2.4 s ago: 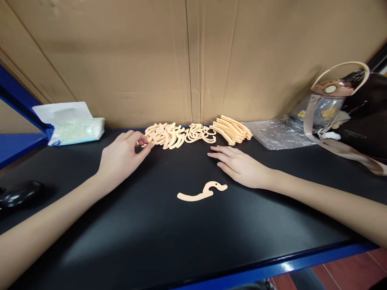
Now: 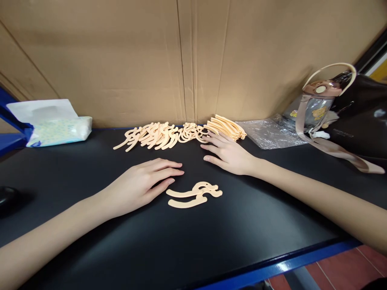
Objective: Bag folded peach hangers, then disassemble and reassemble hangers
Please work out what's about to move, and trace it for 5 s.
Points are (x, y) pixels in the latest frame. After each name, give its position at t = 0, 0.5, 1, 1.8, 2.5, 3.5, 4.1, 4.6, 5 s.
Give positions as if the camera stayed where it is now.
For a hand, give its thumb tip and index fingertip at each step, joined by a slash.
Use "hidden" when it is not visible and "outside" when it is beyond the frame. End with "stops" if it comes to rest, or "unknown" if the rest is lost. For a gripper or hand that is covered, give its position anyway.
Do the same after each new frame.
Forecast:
peach hanger hook: hidden hidden (189, 177) (188, 185) (188, 185) (188, 185) (188, 190) stops
peach curved hanger arm: hidden hidden hidden hidden (218, 135) (211, 139) (187, 168) stops
left hand: (172, 181)/(183, 175) (171, 181)/(183, 176) (174, 178)/(181, 164) (172, 176)/(177, 175) (172, 177)/(177, 175) (171, 178)/(178, 175) (175, 180)/(184, 165) stops
right hand: (205, 159)/(201, 147) (213, 147)/(204, 137) (211, 185)/(198, 180) (216, 169)/(213, 178) (225, 142)/(230, 140) (222, 142)/(230, 148) (207, 166)/(210, 165) (239, 126)/(243, 129) unknown

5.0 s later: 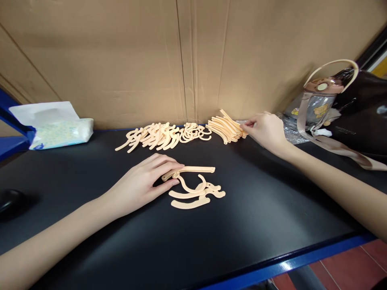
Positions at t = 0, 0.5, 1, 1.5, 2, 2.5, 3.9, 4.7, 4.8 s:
peach hanger hook: (191, 190) (191, 190) (191, 190) (191, 190) (191, 190) (191, 190) (200, 185) (208, 177) (207, 163)
peach curved hanger arm: (190, 168) (189, 169) (189, 169) (189, 169) (190, 169) (196, 169) (201, 155) stops
peach curved hanger arm: (229, 119) (223, 117) (192, 157) (211, 157) (215, 150) (198, 164) (200, 151) stops
left hand: (179, 181)/(186, 168) (174, 174)/(179, 155) (169, 161)/(168, 156) (187, 174)/(187, 174) (174, 175)/(173, 169) (181, 174)/(182, 163) (180, 180)/(186, 175) (188, 175)/(189, 177) (191, 167)/(191, 168)

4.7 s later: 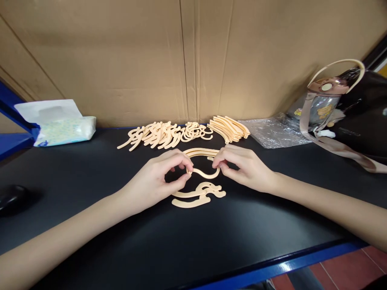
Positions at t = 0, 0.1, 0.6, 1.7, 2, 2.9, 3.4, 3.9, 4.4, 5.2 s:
peach hanger hook: (209, 176) (208, 163) (219, 144) (214, 150) (224, 134) (229, 129) (220, 133) (223, 131) (220, 138) (212, 146)
peach curved hanger arm: (204, 154) (204, 154) (204, 154) (204, 154) (204, 154) (212, 159) (223, 174) stops
peach curved hanger arm: (203, 150) (203, 150) (203, 150) (203, 150) (203, 150) (207, 155) (204, 154) (196, 170) (186, 167) (185, 164)
left hand: (189, 174)/(190, 176) (192, 166)/(192, 168) (211, 165)/(209, 167) (209, 170)/(209, 175) (192, 156)/(195, 158) (187, 164)/(200, 166) (193, 170)/(202, 170) (201, 173)/(198, 174) (202, 168)/(193, 166) (203, 171)/(204, 170)
right hand: (220, 164)/(217, 170) (217, 163)/(215, 161) (212, 171)/(205, 165) (215, 176)/(210, 178) (219, 155)/(216, 154) (218, 150)/(220, 149) (218, 155)/(216, 157) (220, 153)/(220, 156) (211, 165)/(216, 165) (210, 170)/(207, 162)

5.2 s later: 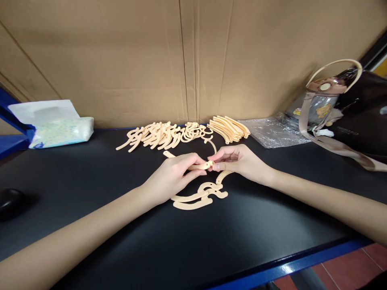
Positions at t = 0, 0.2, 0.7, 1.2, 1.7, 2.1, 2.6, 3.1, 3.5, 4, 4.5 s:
peach hanger hook: (213, 146) (211, 149) (215, 141) (197, 140) (197, 142) (203, 144) (207, 148) (208, 149) (208, 146) (205, 141) (213, 143)
peach curved hanger arm: (225, 173) (225, 173) (225, 173) (233, 169) (219, 165) (215, 170) (216, 170) (216, 173) (216, 173) (214, 173) (225, 160)
peach curved hanger arm: (186, 164) (186, 164) (187, 169) (179, 165) (178, 177) (181, 182) (182, 184) (182, 184) (183, 185) (182, 181) (200, 167)
left hand: (205, 171)/(206, 171) (205, 171)/(206, 172) (204, 171)/(204, 166) (196, 158)/(194, 156) (198, 156)/(199, 162) (203, 161)/(208, 166) (207, 164)/(210, 165) (209, 164)/(212, 166) (210, 167)/(210, 168) (208, 167)/(208, 167) (204, 166)/(205, 169)
right hand: (212, 170)/(208, 162) (211, 174)/(208, 165) (209, 169)/(208, 158) (228, 182)/(223, 176) (220, 160)/(221, 172) (212, 173)/(217, 178) (214, 174)/(212, 176) (215, 178)/(213, 179) (213, 177)/(214, 179) (209, 173)/(213, 180) (218, 157)/(232, 163)

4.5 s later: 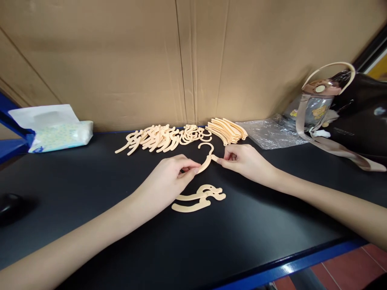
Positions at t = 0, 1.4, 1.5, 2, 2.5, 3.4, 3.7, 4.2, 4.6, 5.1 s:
peach notched hanger end piece: (201, 205) (201, 205) (203, 211) (203, 214) stops
peach notched hanger end piece: (198, 195) (197, 197) (199, 196) (192, 180) (168, 167) (174, 175) (175, 176) (167, 169) (161, 164) (154, 157)
peach curved hanger arm: (223, 162) (219, 162) (219, 162) (219, 162) (244, 166) (248, 165) stops
peach curved hanger arm: (198, 169) (199, 174) (199, 174) (199, 174) (194, 176) stops
left hand: (202, 168)/(204, 172) (197, 202)/(194, 200) (197, 201)/(195, 200) (193, 181)/(190, 181) (164, 170)/(154, 180) (184, 182)/(164, 186) (184, 181)/(167, 187) (183, 181)/(167, 188) (182, 180)/(167, 185) (172, 179)/(176, 183)
right hand: (216, 160)/(230, 165) (223, 164)/(233, 176) (224, 170)/(231, 181) (210, 180)/(216, 190) (208, 180)/(199, 168) (209, 175)/(209, 175) (208, 175)/(208, 175) (207, 175)/(208, 175) (209, 174)/(208, 176) (209, 177)/(207, 174)

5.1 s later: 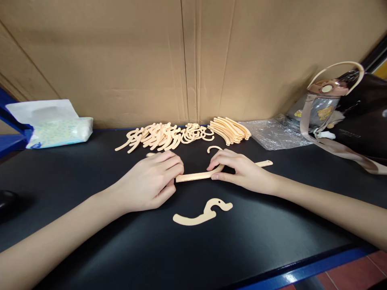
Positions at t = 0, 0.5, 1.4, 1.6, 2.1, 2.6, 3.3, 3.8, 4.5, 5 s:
peach notched hanger end piece: (205, 216) (205, 216) (205, 216) (205, 216) (205, 216) (205, 216) (219, 212) (233, 198) (216, 181) (221, 179)
peach notched hanger end piece: (155, 155) (190, 161) (193, 166) (193, 167) (184, 162) (178, 161) (169, 162) (162, 162) (163, 163) (164, 165)
peach hanger hook: (217, 147) (219, 144) (213, 148) (212, 148) (214, 153) (198, 161) (186, 163) (178, 169) (172, 168) (167, 167)
peach curved hanger arm: (253, 164) (253, 163) (252, 163) (252, 163) (235, 170) (217, 176) (205, 179) (196, 185) (178, 192) (186, 192)
peach curved hanger arm: (198, 176) (200, 173) (203, 171) (203, 172) (198, 173) (187, 174) (178, 180) (160, 186) (154, 177) (149, 169)
left hand: (173, 178)/(177, 182) (189, 178)/(194, 172) (188, 179)/(194, 170) (184, 174)/(192, 172) (172, 163)/(179, 163) (182, 168)/(183, 157) (182, 168)/(179, 176) (168, 164)/(174, 155) (188, 183)/(188, 178) (193, 191)/(193, 194)
right hand: (211, 177)/(210, 174) (216, 170)/(211, 169) (212, 174)/(216, 172) (212, 175)/(216, 172) (211, 172)/(219, 165) (211, 189)/(202, 179) (218, 196)/(208, 205) (218, 184)/(216, 177) (215, 183)/(211, 180) (214, 184)/(219, 184)

